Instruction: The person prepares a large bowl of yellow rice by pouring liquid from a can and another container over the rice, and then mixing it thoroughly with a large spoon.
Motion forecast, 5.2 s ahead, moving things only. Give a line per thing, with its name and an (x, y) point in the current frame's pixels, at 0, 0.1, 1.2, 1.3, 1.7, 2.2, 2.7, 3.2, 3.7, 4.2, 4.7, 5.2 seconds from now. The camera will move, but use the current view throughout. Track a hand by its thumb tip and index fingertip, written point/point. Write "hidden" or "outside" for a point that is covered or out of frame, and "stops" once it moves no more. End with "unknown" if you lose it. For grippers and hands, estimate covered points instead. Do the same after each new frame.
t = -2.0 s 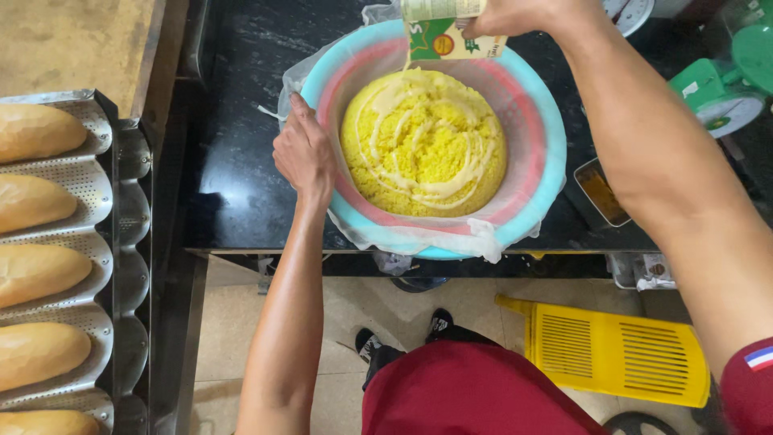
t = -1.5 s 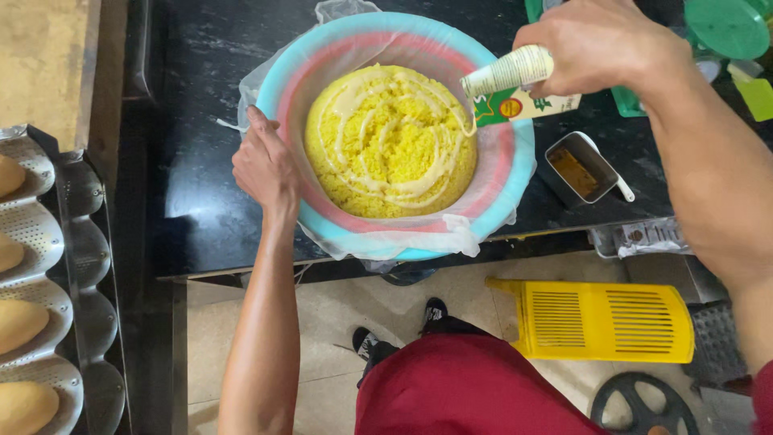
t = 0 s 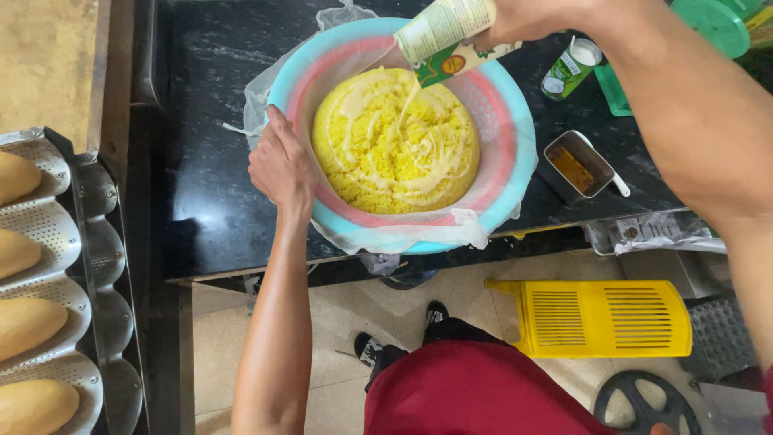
green and cream condensed milk carton: (452, 41) (461, 32) (490, 85) (484, 88) (489, 53) (460, 3) (443, 16) stops
green coconut milk can: (570, 69) (570, 69) (570, 69) (570, 69) (570, 69) (570, 69) (570, 69) (612, 1) outside stops
small white plastic spoon: (572, 43) (572, 43) (572, 43) (572, 43) (572, 43) (572, 43) (572, 43) (569, 4) (584, 9) (580, 8) (585, 4) outside
left hand: (273, 110)/(290, 124) (273, 110)/(290, 124) (280, 89)/(290, 103) (290, 85)/(301, 98) (333, 69)/(351, 86) (407, 46)/(410, 59) (517, 26)/(505, 30) (551, 73)/(515, 36) (557, 64)/(531, 34) (560, 64)/(536, 29) (559, 65)/(534, 30) (558, 68)/(530, 32)
right hand: (467, 49)/(468, 31) (479, 36)/(485, 23) (520, 70)/(495, 100) (517, 68)/(490, 103) (520, 32)/(486, 71) (458, 24)/(463, 12) (469, 34)/(473, 21) (549, 24)/(540, 9) (557, 30)/(554, 26) (559, 29)/(560, 26) (561, 30)/(563, 25) (560, 12)/(563, 10)

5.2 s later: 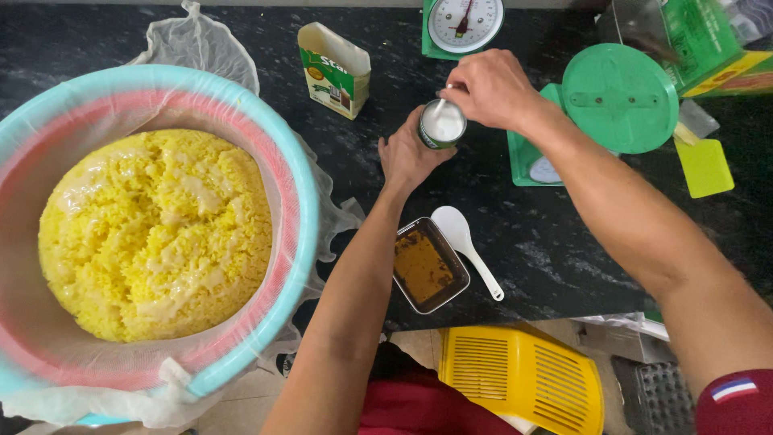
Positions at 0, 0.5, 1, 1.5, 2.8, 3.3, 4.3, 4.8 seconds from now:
green coconut milk can: (442, 126) (440, 126) (440, 129) (438, 128) (439, 135) (415, 127) (138, 256) (77, 261)
small white plastic spoon: (440, 109) (453, 120) (437, 113) (445, 125) (452, 109) (422, 100) outside outside
left hand: (454, 155)/(427, 107) (454, 157)/(428, 107) (454, 157)/(428, 108) (453, 157)/(427, 110) (423, 161)/(401, 122) (257, 174)/(239, 143) outside outside
right hand: (445, 98)/(453, 94) (452, 114)/(458, 109) (444, 116)/(450, 111) (449, 113)/(453, 110) (432, 158)/(451, 92) (402, 141)/(419, 79) (177, 270)/(96, 207) (126, 273)/(40, 214)

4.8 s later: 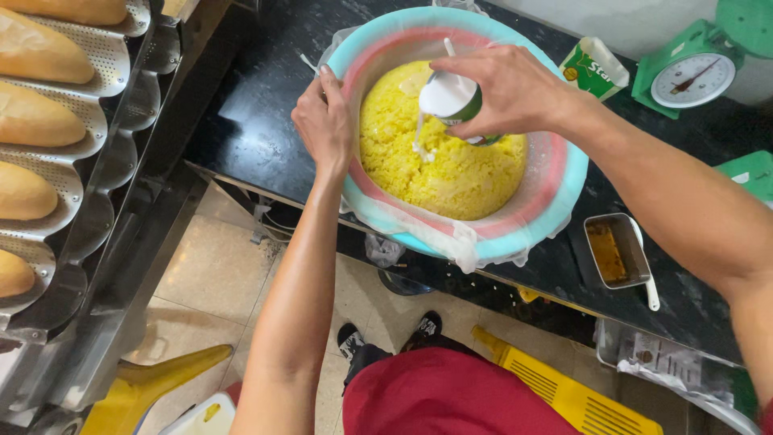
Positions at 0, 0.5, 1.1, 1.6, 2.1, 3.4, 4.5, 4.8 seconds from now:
green coconut milk can: (457, 104) (488, 51) (578, 109) (516, 160) (485, 101) (581, 102) (657, 88) (738, 89)
small white plastic spoon: (449, 50) (505, 53) (560, 57) (516, 51) (468, 44) (586, 61) (644, 45) (714, 58)
left hand: (324, 67)/(337, 81) (322, 70)/(335, 85) (326, 68)/(342, 89) (328, 71)/(343, 89) (328, 73)/(345, 90) (387, 56)/(391, 68) (636, 63)/(599, 82) (668, 44)/(667, 69)
right hand: (455, 133)/(437, 66) (475, 76)/(467, 13) (556, 134)/(551, 72) (507, 185)/(483, 124) (468, 124)/(453, 61) (554, 125)/(561, 54) (585, 104)/(621, 36) (648, 112)/(688, 44)

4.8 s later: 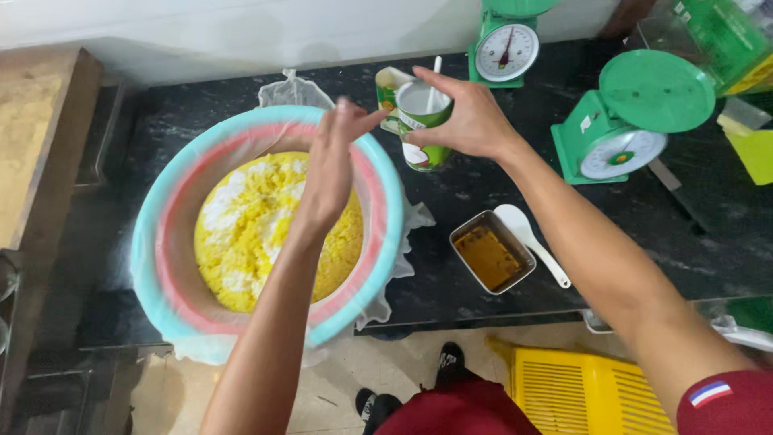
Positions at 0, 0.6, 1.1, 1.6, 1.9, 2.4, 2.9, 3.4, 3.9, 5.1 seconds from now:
green coconut milk can: (424, 124) (529, 86) (385, 230) stops
small white plastic spoon: (435, 80) (511, 91) (531, 112) stops
rectangular metal tin of oil: (492, 253) (492, 253) (506, 245) (506, 250) (504, 258) (504, 260) (510, 247) (480, 207) (306, 209) (179, 284)
large white rice spoon: (530, 240) (530, 240) (530, 240) (571, 230) (567, 228) (538, 225) (538, 205) (510, 140) (366, 122) (273, 213)
left hand: (346, 112)/(386, 116) (420, 122)/(446, 126) (473, 217)/(458, 208) (467, 246)/(468, 239) (470, 260)/(467, 255) (472, 266)/(464, 269) (478, 261)/(470, 257) (443, 234)/(427, 196) (284, 248)/(263, 208) (172, 318)/(152, 278)
right hand: (412, 145)/(415, 73) (474, 134)/(496, 88) (552, 201)/(556, 191) (570, 265)/(576, 267) (568, 259)/(562, 272) (546, 257)/(546, 263) (550, 238)/(557, 244) (527, 183)/(535, 186) (408, 131)/(414, 124) (339, 179)/(338, 188)

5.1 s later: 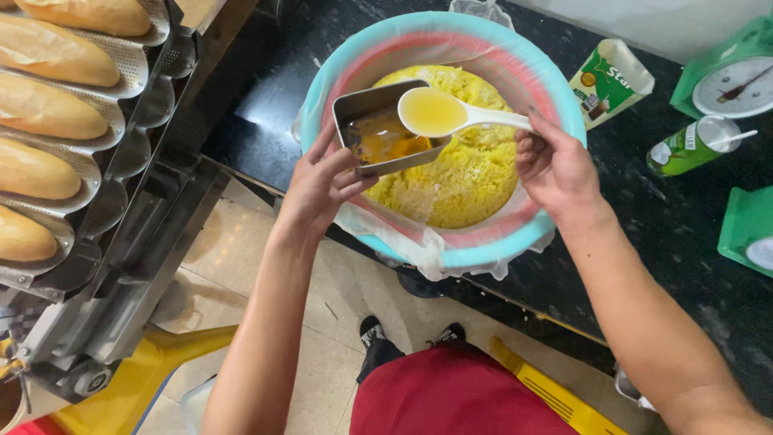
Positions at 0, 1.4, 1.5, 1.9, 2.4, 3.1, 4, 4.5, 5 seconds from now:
rectangular metal tin of oil: (386, 128) (381, 122) (384, 125) (398, 132) (393, 129) (383, 120) (391, 134) (402, 142) (399, 145)
large white rice spoon: (461, 115) (525, 89) (522, 78) (457, 122) (461, 125) (530, 173) (541, 109) (467, 130) (455, 138)
left hand: (355, 154)/(340, 115) (349, 144)/(336, 111) (351, 145)/(338, 111) (363, 155)/(351, 112) (360, 151)/(349, 111) (350, 140)/(335, 108) (354, 148)/(349, 115) (367, 163)/(358, 120) (363, 165)/(354, 125)
right hand: (537, 116)/(530, 123) (563, 102)/(552, 101) (581, 95)/(563, 95) (518, 120)/(503, 127) (535, 132)/(525, 135) (603, 179)/(588, 183) (592, 121)/(579, 120) (528, 131)/(512, 130) (526, 144)/(518, 147)

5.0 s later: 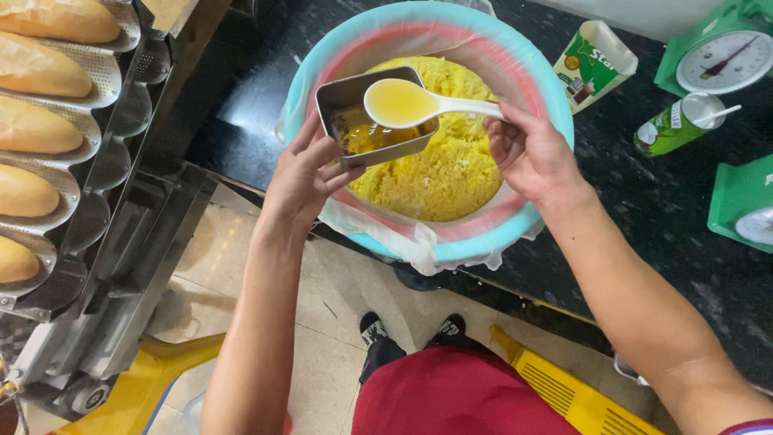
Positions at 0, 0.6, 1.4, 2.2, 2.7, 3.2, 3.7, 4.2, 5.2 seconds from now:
rectangular metal tin of oil: (374, 118) (329, 103) (348, 114) (187, 293) outside outside outside outside outside
large white rice spoon: (432, 105) (491, 127) (540, 109) (407, 159) hidden hidden hidden hidden hidden
left hand: (339, 144)/(325, 102) (296, 136)/(277, 98) (310, 143)/(301, 104) (167, 377)/(128, 326) outside outside outside outside outside
right hand: (507, 105)/(499, 108) (559, 122)/(546, 125) (566, 133)/(564, 121) (282, 198)/(276, 191) outside outside outside outside outside

